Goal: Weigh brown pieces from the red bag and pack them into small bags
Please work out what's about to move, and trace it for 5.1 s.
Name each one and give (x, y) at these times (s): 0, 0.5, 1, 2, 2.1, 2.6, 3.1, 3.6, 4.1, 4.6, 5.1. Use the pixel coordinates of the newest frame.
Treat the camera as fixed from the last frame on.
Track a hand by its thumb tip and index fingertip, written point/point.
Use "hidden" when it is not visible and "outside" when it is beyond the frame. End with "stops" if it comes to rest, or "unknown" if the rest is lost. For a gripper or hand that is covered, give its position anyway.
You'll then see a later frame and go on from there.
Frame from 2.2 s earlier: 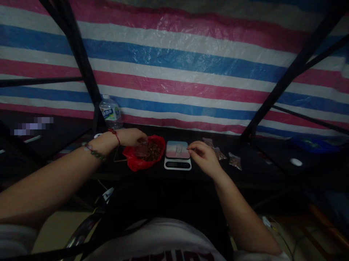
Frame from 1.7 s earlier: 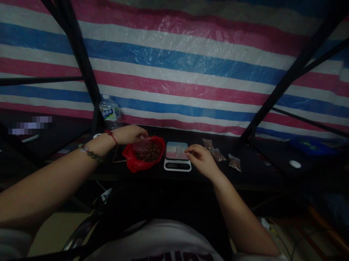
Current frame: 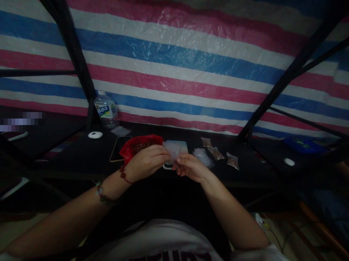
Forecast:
small clear zip bag: (173, 151) (172, 159) (171, 162) (198, 157) (198, 157) hidden hidden hidden hidden hidden hidden
stack of empty clear zip bags: (203, 157) (203, 157) (203, 157) (203, 157) (203, 157) (220, 158) (218, 157) (216, 161) (219, 164) (212, 164) (210, 161)
left hand: (165, 160)/(172, 162) (164, 155)/(163, 144) (172, 163)/(164, 148) (185, 179)/(189, 172) (191, 175)/(195, 166) (208, 161)/(206, 145) (208, 162)/(203, 148) (205, 163)/(203, 149) (208, 162)/(210, 161) (209, 157)/(210, 150) (190, 159)/(192, 159)
right hand: (176, 160)/(175, 164) (178, 165)/(174, 158) (173, 164)/(170, 161) (199, 160)/(203, 155) (201, 161)/(201, 155) (214, 162)/(210, 157) (215, 164)/(216, 156) (215, 166)/(216, 157) (216, 165)/(215, 161) (214, 165)/(212, 162) (231, 160)/(236, 156)

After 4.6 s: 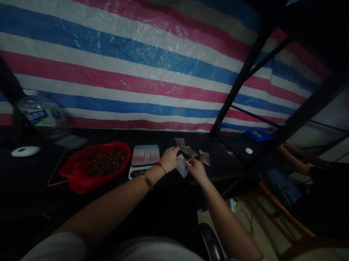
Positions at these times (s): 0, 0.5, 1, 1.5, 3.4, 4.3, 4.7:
small zip bag for brown pieces: (204, 157) (204, 155) (134, 166) (134, 178) (105, 155) (102, 155) (91, 158)
left hand: (181, 159)/(182, 151) (156, 166)/(160, 165) (128, 165)/(125, 170) (137, 177)/(133, 184) (85, 187)/(92, 188) (87, 164)/(92, 167) (87, 156)/(99, 152)
right hand: (188, 166)/(187, 163) (203, 158)/(208, 153) (147, 174)/(134, 153) (132, 183)/(139, 183) (114, 150)/(116, 147) (109, 146)/(105, 147) (100, 147)/(95, 148)

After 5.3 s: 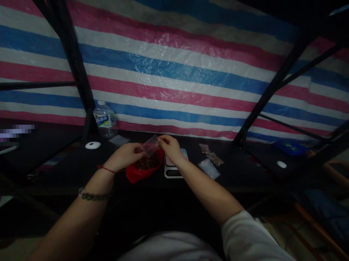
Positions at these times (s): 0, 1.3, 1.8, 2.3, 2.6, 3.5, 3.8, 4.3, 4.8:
stack of empty clear zip bags: (209, 169) (207, 171) (215, 164) (217, 168) (218, 165) (210, 173) stops
small zip bag for brown pieces: (215, 159) (215, 159) (215, 159) (215, 159) (215, 159) (215, 158) (214, 157) (195, 157) (176, 171)
right hand: (158, 140)/(156, 140) (210, 172)/(212, 165) (219, 168)/(216, 164) (214, 170)/(218, 159) (218, 168)/(216, 167) (217, 161)/(219, 158) (215, 161)/(217, 155) (198, 166)/(196, 152) (168, 177)/(177, 179)

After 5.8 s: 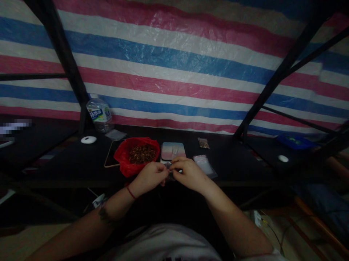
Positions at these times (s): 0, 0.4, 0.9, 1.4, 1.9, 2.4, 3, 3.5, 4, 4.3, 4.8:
small zip bag for brown pieces: (170, 171) (169, 174) (153, 146) (141, 148) (136, 146) (131, 145) (129, 145) (130, 141) (148, 139) (169, 150) (203, 154)
left hand: (169, 172)/(166, 182) (164, 166)/(161, 159) (147, 151)/(146, 146) (137, 149)/(136, 146) (133, 141)/(132, 140) (135, 141)/(131, 143) (129, 136)/(128, 139) (130, 135)/(128, 138) (142, 135)/(141, 136) (159, 148)/(159, 149) (189, 162)/(188, 169)
right hand: (175, 172)/(170, 176) (175, 177)/(167, 173) (180, 157)/(178, 153) (182, 157)/(179, 155) (186, 154)/(183, 153) (186, 155)/(184, 154) (187, 155)/(184, 154) (187, 156)/(184, 154) (175, 162)/(174, 153) (176, 157)/(175, 154) (208, 146)/(206, 148)

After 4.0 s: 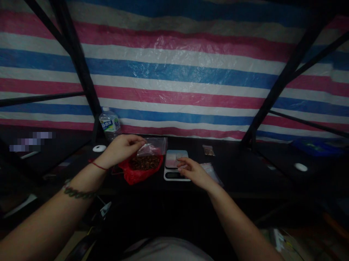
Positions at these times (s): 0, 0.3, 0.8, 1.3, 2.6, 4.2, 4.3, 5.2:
stack of empty clear zip bags: (210, 172) (210, 172) (210, 172) (210, 172) (214, 174) (222, 172) (222, 173) (222, 175)
small zip bag for brown pieces: (152, 147) (172, 158) (207, 162) (209, 173) hidden hidden hidden hidden
left hand: (146, 144)/(146, 144) (162, 156)/(162, 157) (192, 170)/(191, 177) (205, 171)/(206, 167) unknown
right hand: (178, 170)/(177, 160) (178, 165)/(179, 162) (212, 154)/(210, 155) (211, 171)/(209, 168) (209, 168)/(208, 163) (217, 175)/(221, 162) (218, 175)/(219, 165) (219, 176)/(219, 166)

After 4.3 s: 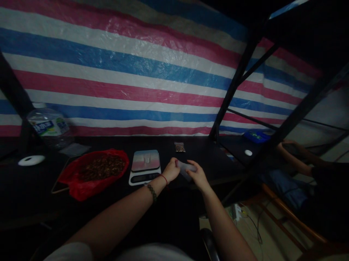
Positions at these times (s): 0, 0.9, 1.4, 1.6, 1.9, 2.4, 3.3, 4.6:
stack of empty clear zip bags: (185, 169) (184, 172) (181, 171) (178, 168) (173, 165) stops
small zip bag for brown pieces: (180, 147) (180, 147) (180, 147) (180, 147) (179, 147) (177, 139) (124, 182) (135, 179)
right hand: (186, 170)/(187, 161) (187, 171)/(186, 163) (188, 170)/(187, 165) (187, 170)/(186, 168) (183, 151)/(185, 153) (178, 142)/(180, 141) (137, 176)/(145, 176) (148, 176)/(151, 181)

